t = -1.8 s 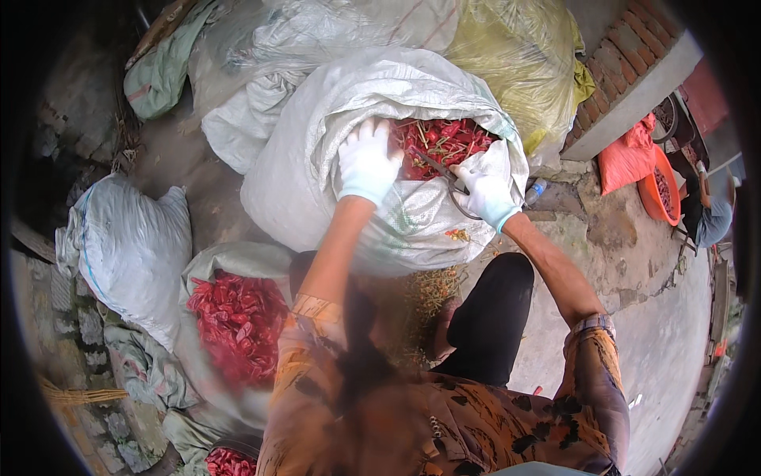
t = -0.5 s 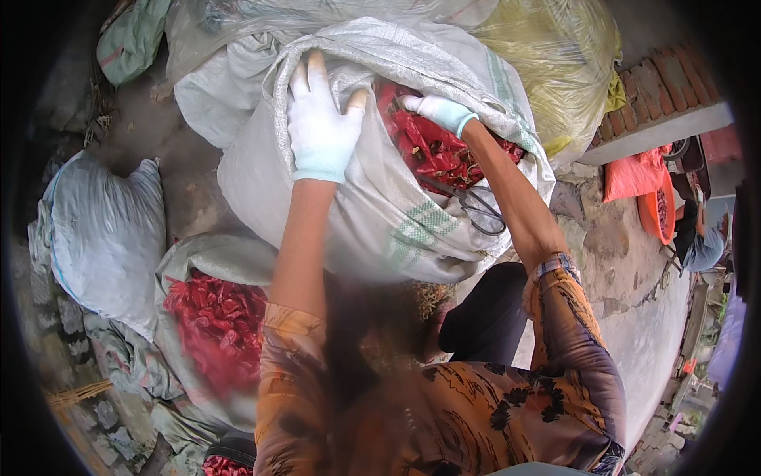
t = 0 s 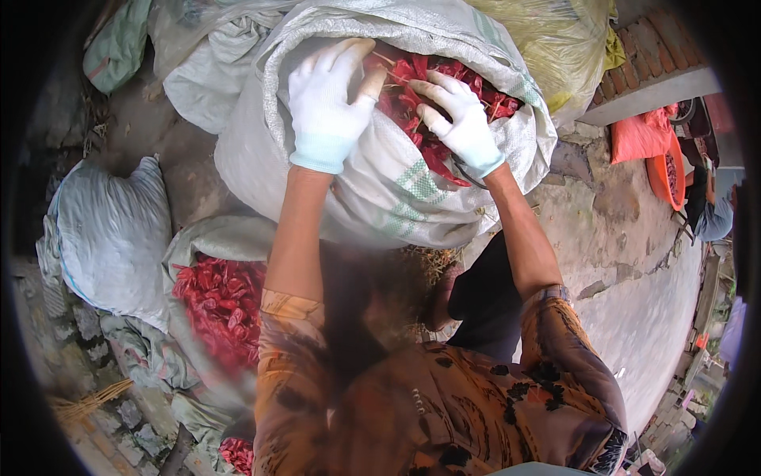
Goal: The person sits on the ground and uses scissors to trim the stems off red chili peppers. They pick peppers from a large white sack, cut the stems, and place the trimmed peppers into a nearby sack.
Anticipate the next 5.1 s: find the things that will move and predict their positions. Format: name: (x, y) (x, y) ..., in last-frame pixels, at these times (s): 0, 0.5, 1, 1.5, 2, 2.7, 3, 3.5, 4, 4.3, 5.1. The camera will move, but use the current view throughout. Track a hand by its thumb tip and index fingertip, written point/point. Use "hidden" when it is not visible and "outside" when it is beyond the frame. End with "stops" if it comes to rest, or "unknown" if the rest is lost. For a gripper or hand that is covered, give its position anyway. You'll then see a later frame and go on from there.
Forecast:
handful of dried red chili peppers: hidden hidden (420, 110) (419, 99) (425, 124) (433, 164) (362, 145) (381, 152) (415, 161) (431, 177) (436, 179)
left hand: (384, 74)/(371, 47) (381, 98)/(381, 78) (416, 129)/(406, 94) (429, 116)/(420, 96) (427, 172)/(426, 147) (407, 161)/(408, 142) (392, 148)/(377, 121) (408, 147)/(404, 139) (431, 166)/(422, 135) (452, 184)/(439, 159) (444, 182)/(452, 170)
right hand: (423, 110)/(418, 84) (452, 96)/(447, 110) (447, 107)/(442, 109) (461, 103)/(456, 105) (435, 165)/(436, 169) (472, 167)/(452, 195) (441, 247)/(438, 234) (435, 142)/(438, 129) (448, 147)/(452, 158) (447, 169)/(452, 168) (481, 150)/(491, 188)

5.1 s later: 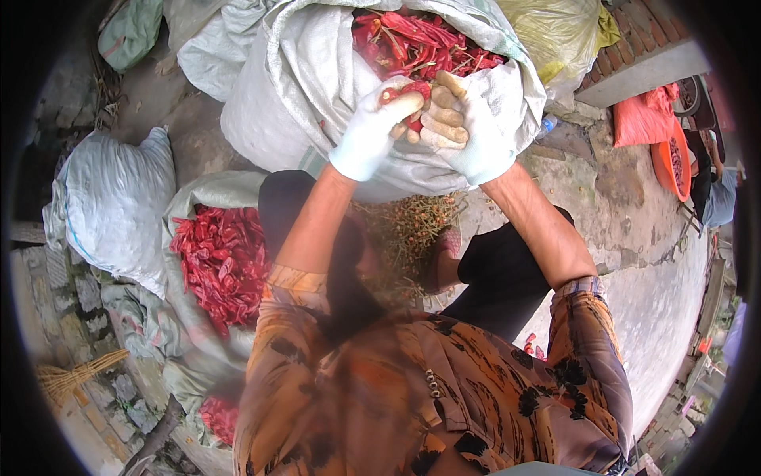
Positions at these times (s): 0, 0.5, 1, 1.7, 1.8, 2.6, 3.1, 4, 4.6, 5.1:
handful of dried red chili peppers: (409, 99) (358, 87) (415, 102) (427, 115) (427, 116) (320, 78) (354, 82) (410, 101) (397, 96) (383, 93)
left hand: (417, 101)/(425, 93) (375, 78)/(372, 72) (416, 95)/(422, 96) (448, 129)/(439, 110) (446, 131)/(439, 115) (345, 75)/(343, 69) (378, 83)/(376, 79) (423, 111)/(413, 78) (418, 104)/(418, 94) (407, 100)/(405, 85)
right hand: (449, 72)/(461, 104) (436, 113)/(442, 106) (433, 111)/(430, 126) (441, 105)/(462, 125) (441, 102)/(460, 126) (429, 192)/(433, 187) (414, 74)/(416, 67) (423, 87)/(429, 104) (430, 81)/(425, 110) (429, 133)/(424, 137)

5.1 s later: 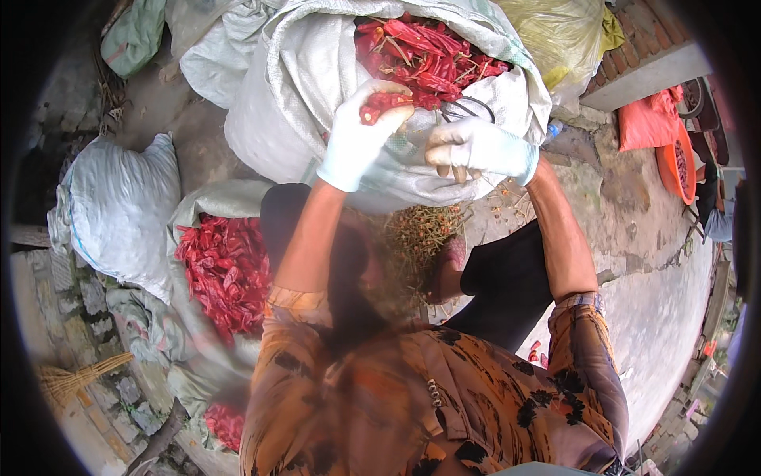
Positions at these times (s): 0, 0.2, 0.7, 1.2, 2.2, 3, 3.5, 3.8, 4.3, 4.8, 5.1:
handful of dried red chili peppers: (384, 105) (402, 109) (406, 117) (407, 116) (370, 98) (417, 110) (421, 130) (330, 89) (358, 102) (396, 104) (405, 114)
left hand: (409, 111)/(406, 96) (415, 117)/(410, 99) (417, 121)/(417, 101) (411, 122)/(409, 100) (401, 97)/(391, 88) (442, 111)/(441, 108) (421, 116)/(428, 113) (330, 74)/(335, 72) (374, 94)/(381, 96) (405, 101)/(409, 99) (426, 114)/(429, 108)
right hand: (431, 147)/(427, 150) (434, 104)/(432, 102) (441, 96)/(430, 106) (431, 107)/(429, 103) (434, 118)/(444, 113) (448, 90)/(444, 90) (460, 86)/(451, 102) (427, 110)/(431, 112) (419, 105)/(419, 105) (443, 83)/(436, 86) (435, 91)/(428, 88)

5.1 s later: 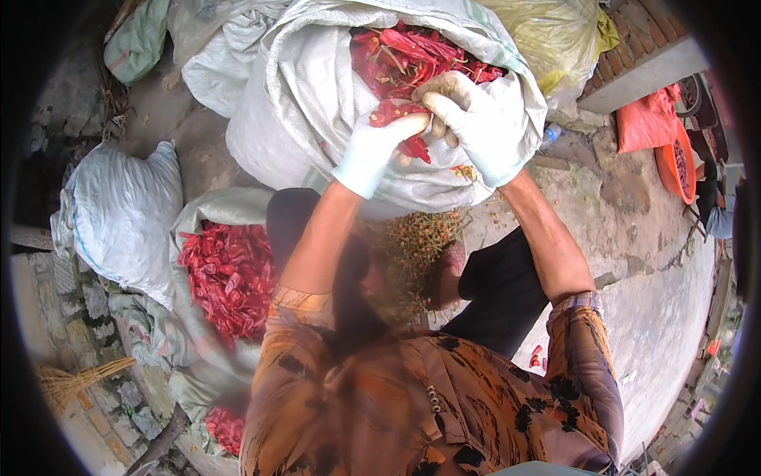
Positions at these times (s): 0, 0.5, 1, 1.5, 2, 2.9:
handful of dried red chili peppers: (401, 121) (265, 162) hidden hidden hidden hidden
dried red chili pepper: hidden hidden (447, 82) (408, 105) (416, 121) (415, 120)
left hand: (422, 121)/(424, 115) (275, 156)/(277, 144) (297, 153)/(294, 133) (418, 111)/(421, 105) (426, 123)/(432, 131) (419, 121)/(420, 132)
right hand: (430, 98)/(423, 96) (420, 168)/(426, 182) (442, 87)/(449, 76) (437, 102)/(433, 96) (428, 107)/(422, 105) (436, 101)/(434, 103)

